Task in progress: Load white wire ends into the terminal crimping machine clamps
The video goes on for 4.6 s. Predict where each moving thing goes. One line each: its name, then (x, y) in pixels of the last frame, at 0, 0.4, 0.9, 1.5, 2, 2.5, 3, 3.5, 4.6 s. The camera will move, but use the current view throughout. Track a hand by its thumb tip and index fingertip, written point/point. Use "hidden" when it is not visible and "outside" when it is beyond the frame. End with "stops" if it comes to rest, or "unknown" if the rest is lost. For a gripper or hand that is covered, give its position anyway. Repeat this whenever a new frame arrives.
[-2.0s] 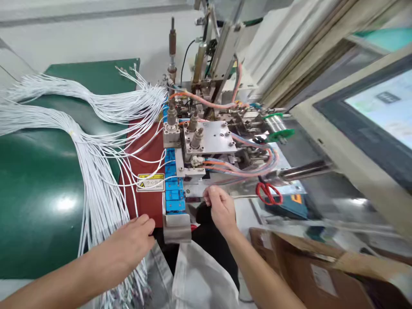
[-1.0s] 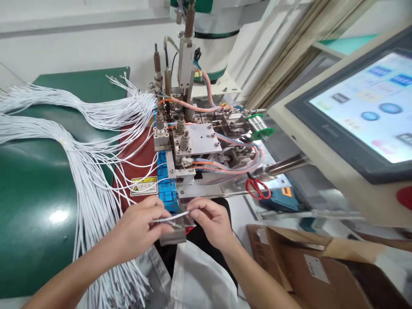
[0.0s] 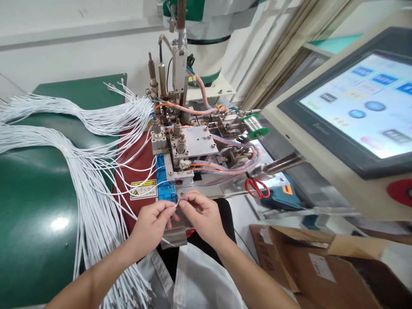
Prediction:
left hand: (175, 206)/(177, 217) (174, 207)/(177, 221) (174, 208)/(176, 221) (174, 206)/(179, 206) (171, 209)/(180, 208) (170, 205)/(173, 207) (171, 208)/(175, 201) (162, 200)/(167, 201) (161, 202)/(166, 203)

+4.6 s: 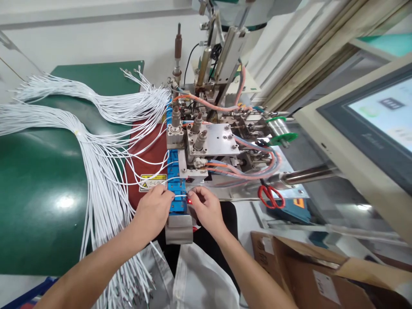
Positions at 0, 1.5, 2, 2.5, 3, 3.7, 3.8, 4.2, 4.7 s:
white wire: (178, 197) (172, 178) stops
left hand: (171, 197)/(174, 199) (184, 202)/(189, 202) (181, 200)/(185, 201) (182, 201)/(184, 204) (180, 200)/(182, 202) stops
right hand: (191, 191)/(190, 196) (194, 200)/(191, 202) (190, 197)/(188, 200) (189, 197)/(186, 200) (188, 196)/(185, 201) (187, 197)/(185, 201) (187, 196)/(185, 202) (185, 196)/(184, 203) (188, 198)/(188, 206)

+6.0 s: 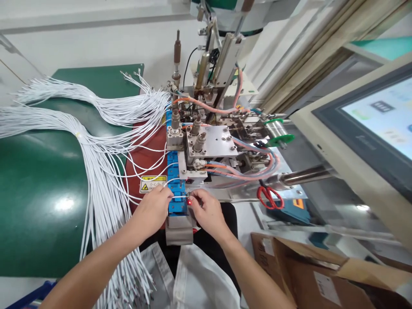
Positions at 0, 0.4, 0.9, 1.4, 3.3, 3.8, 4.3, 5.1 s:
white wire: (178, 197) (179, 197) (178, 196) (167, 183) stops
large tied bundle of white wires: (82, 139) (82, 139) (82, 139) (82, 139) (82, 139) (82, 139) (82, 139) (85, 147)
left hand: (169, 196)/(173, 200) (169, 197)/(174, 202) (168, 200)/(175, 198) (145, 243)/(141, 258) (134, 140)/(141, 130) (131, 141)/(140, 129) (154, 156)/(157, 145) (110, 187)/(86, 172)
right hand: (192, 197)/(190, 202) (188, 190)/(189, 199) (197, 189)/(194, 199) (210, 197)/(205, 211) unknown

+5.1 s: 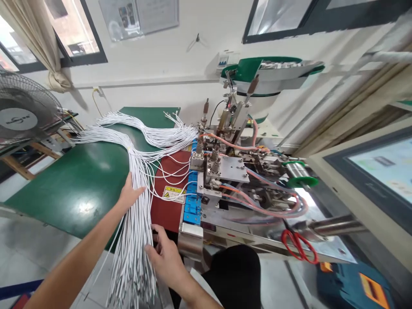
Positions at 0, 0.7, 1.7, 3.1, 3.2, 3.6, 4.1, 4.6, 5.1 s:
white wire: hidden hidden hidden (184, 246) (194, 242) (213, 219) (208, 210) (205, 209) (204, 206)
left hand: (144, 186)/(130, 171) (139, 188)/(130, 172) (152, 220)/(161, 208) (182, 237)/(180, 238) (193, 238)/(194, 242) (208, 218)/(215, 217) (208, 211)/(209, 223) (204, 210)/(208, 214) (204, 206)/(207, 211)
right hand: (151, 246)/(150, 225) (157, 224)/(155, 222) (180, 217)/(174, 209) (217, 223)/(212, 225) (221, 223)/(214, 227) (222, 219)/(219, 218) (217, 209)/(209, 207) (212, 208)/(208, 210) (212, 205)/(209, 210)

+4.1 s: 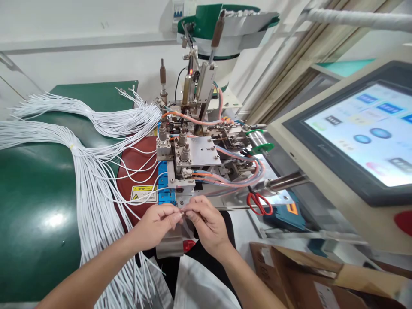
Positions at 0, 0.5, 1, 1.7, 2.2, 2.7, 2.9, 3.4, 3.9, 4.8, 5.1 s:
white wire: (181, 213) (177, 209) (175, 207) (174, 209) (174, 205) (174, 205) (169, 207) stops
left hand: (181, 214)/(184, 227) (177, 211)/(182, 214) (176, 207)/(181, 211) (174, 212)/(180, 216) (173, 207)/(177, 211) (172, 208)/(177, 206) (163, 210)/(170, 204) (160, 208)/(166, 210) (161, 207)/(167, 210) (159, 210)/(166, 212) (159, 210)/(165, 212)
right hand: (190, 210)/(182, 210) (185, 208)/(181, 212) (185, 205)/(182, 210) (180, 209)/(180, 215) (181, 207)/(181, 210) (181, 208)/(179, 210) (182, 205)/(180, 211) (182, 207)/(180, 211) (179, 200)/(181, 210) stops

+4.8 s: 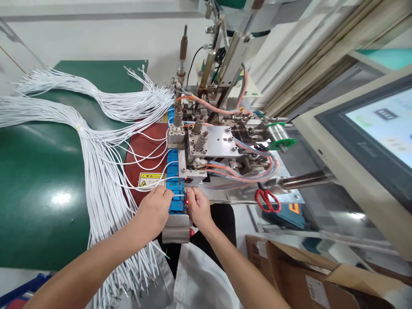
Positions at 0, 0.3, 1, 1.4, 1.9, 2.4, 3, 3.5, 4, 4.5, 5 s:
white wire: (178, 196) (178, 195) (171, 177) stops
white wire: hidden hidden (159, 247) (183, 222) (190, 207) (188, 202) (184, 202) (182, 202) (181, 200) (181, 199) (182, 202)
left hand: (167, 198)/(174, 200) (167, 198)/(173, 200) (158, 232)/(159, 231) (167, 218)/(167, 222) (185, 211)/(192, 190) (184, 209)/(190, 202) (184, 201)/(184, 213) (184, 204)/(184, 206) (183, 199)/(180, 210) (184, 200)/(182, 206) (183, 204)/(183, 209)
right hand: (188, 188)/(191, 201) (188, 187)/(191, 201) (212, 186)/(206, 200) (211, 196)/(198, 208) (205, 203)/(198, 203) (194, 200)/(193, 206) (188, 200)/(187, 204) (188, 200)/(188, 206) (186, 198)/(184, 202) (186, 197)/(187, 204) (189, 201)/(188, 205)

